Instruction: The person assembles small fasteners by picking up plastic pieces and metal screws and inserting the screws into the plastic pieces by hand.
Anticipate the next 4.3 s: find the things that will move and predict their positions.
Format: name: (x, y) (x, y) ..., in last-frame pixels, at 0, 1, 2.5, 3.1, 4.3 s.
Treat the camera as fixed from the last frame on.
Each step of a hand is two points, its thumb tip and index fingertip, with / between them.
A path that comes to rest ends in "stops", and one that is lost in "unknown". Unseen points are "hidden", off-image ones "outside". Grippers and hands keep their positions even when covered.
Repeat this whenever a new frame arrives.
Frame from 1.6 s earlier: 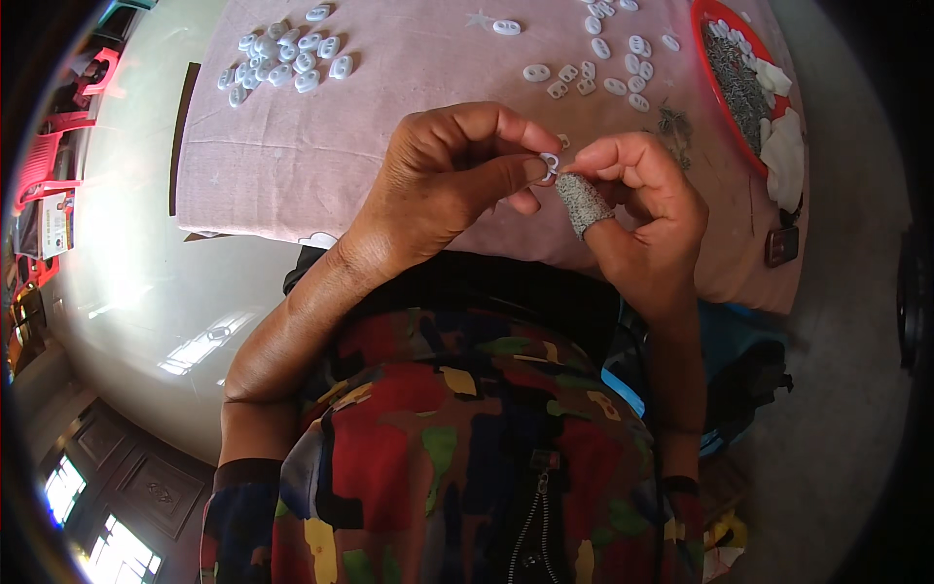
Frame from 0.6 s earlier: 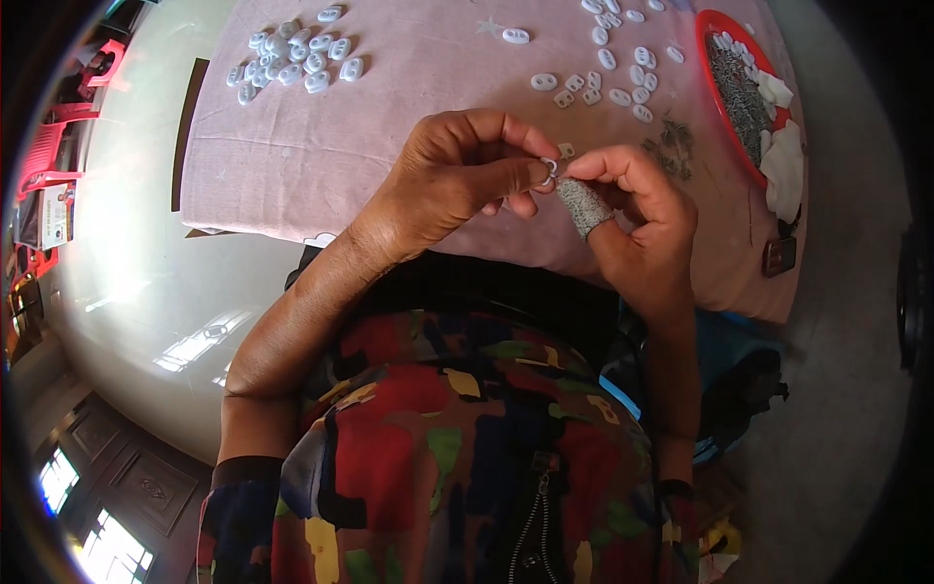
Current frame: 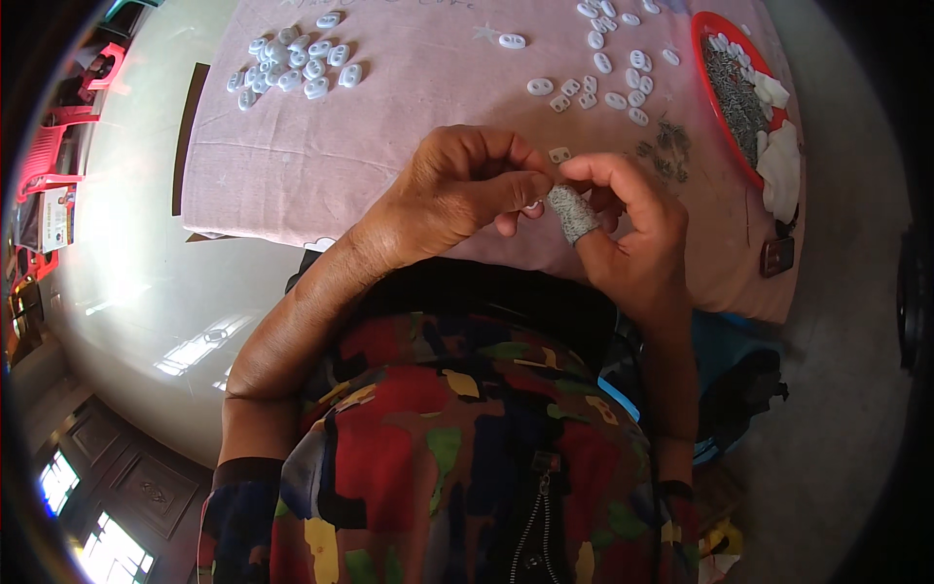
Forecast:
small white plastic insert: (534, 200) (557, 180) (516, 141) (530, 151) (535, 162)
small metal screw: hidden (567, 186) (530, 142) (547, 154) (545, 163)
white oval plastic shell: (540, 86) (540, 86) hidden (573, 148) hidden
left hand: (547, 185)/(550, 187) (546, 183)/(560, 167) (506, 139)/(516, 126) (520, 148)/(530, 135) (524, 161)/(533, 148)
right hand: (583, 207)/(577, 176) (589, 206)/(585, 184) (577, 113)/(558, 90) (593, 155)/(575, 143) unknown

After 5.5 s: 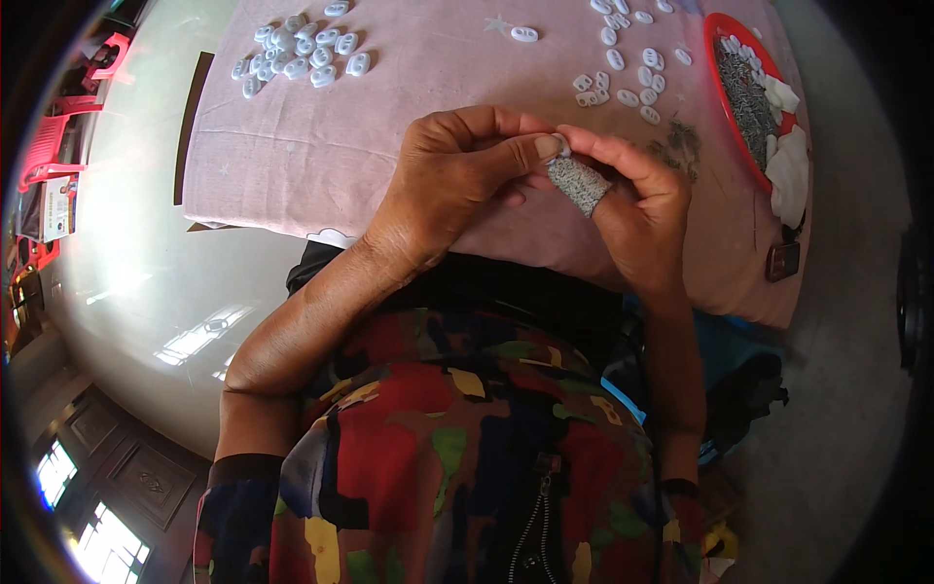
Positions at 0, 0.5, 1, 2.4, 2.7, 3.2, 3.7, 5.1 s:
white oval plastic shell: (562, 145) (565, 139) (567, 144) (545, 129) (461, 67) (339, 7) stops
left hand: (542, 141)/(550, 138) (543, 127)/(552, 132) (553, 130)/(558, 149) (517, 118)/(531, 128) (348, 41)/(354, 29) (556, 155)/(575, 137) (538, 148)/(545, 133) (518, 175)/(527, 166)
right hand: (575, 168)/(568, 129) (567, 164)/(570, 113) (570, 173)/(571, 114) (582, 162)/(586, 127) (658, 183)/(648, 153) (670, 173)/(656, 140) (671, 191)/(655, 156) (642, 225)/(625, 189)

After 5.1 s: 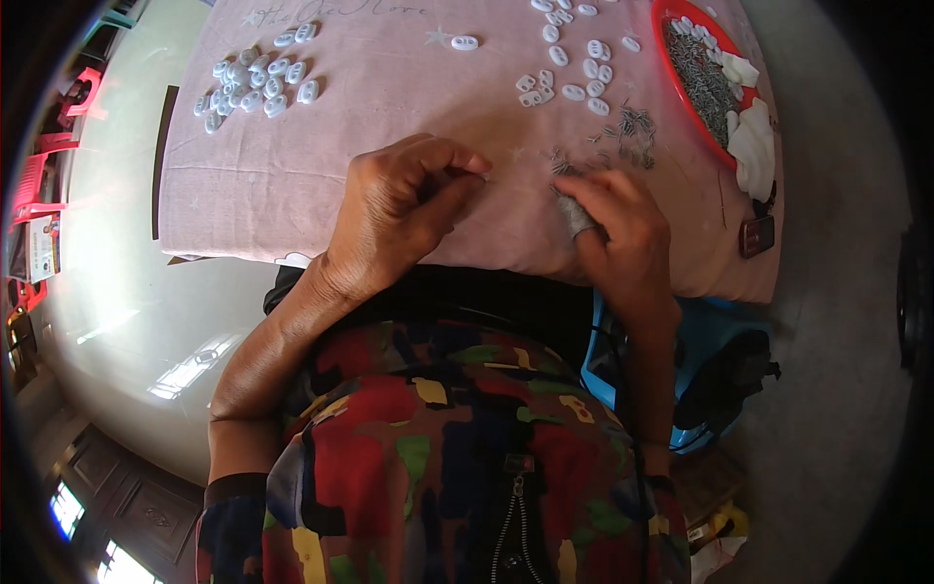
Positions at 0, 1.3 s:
left hand: (467, 182)/(475, 172) (475, 174)/(489, 154)

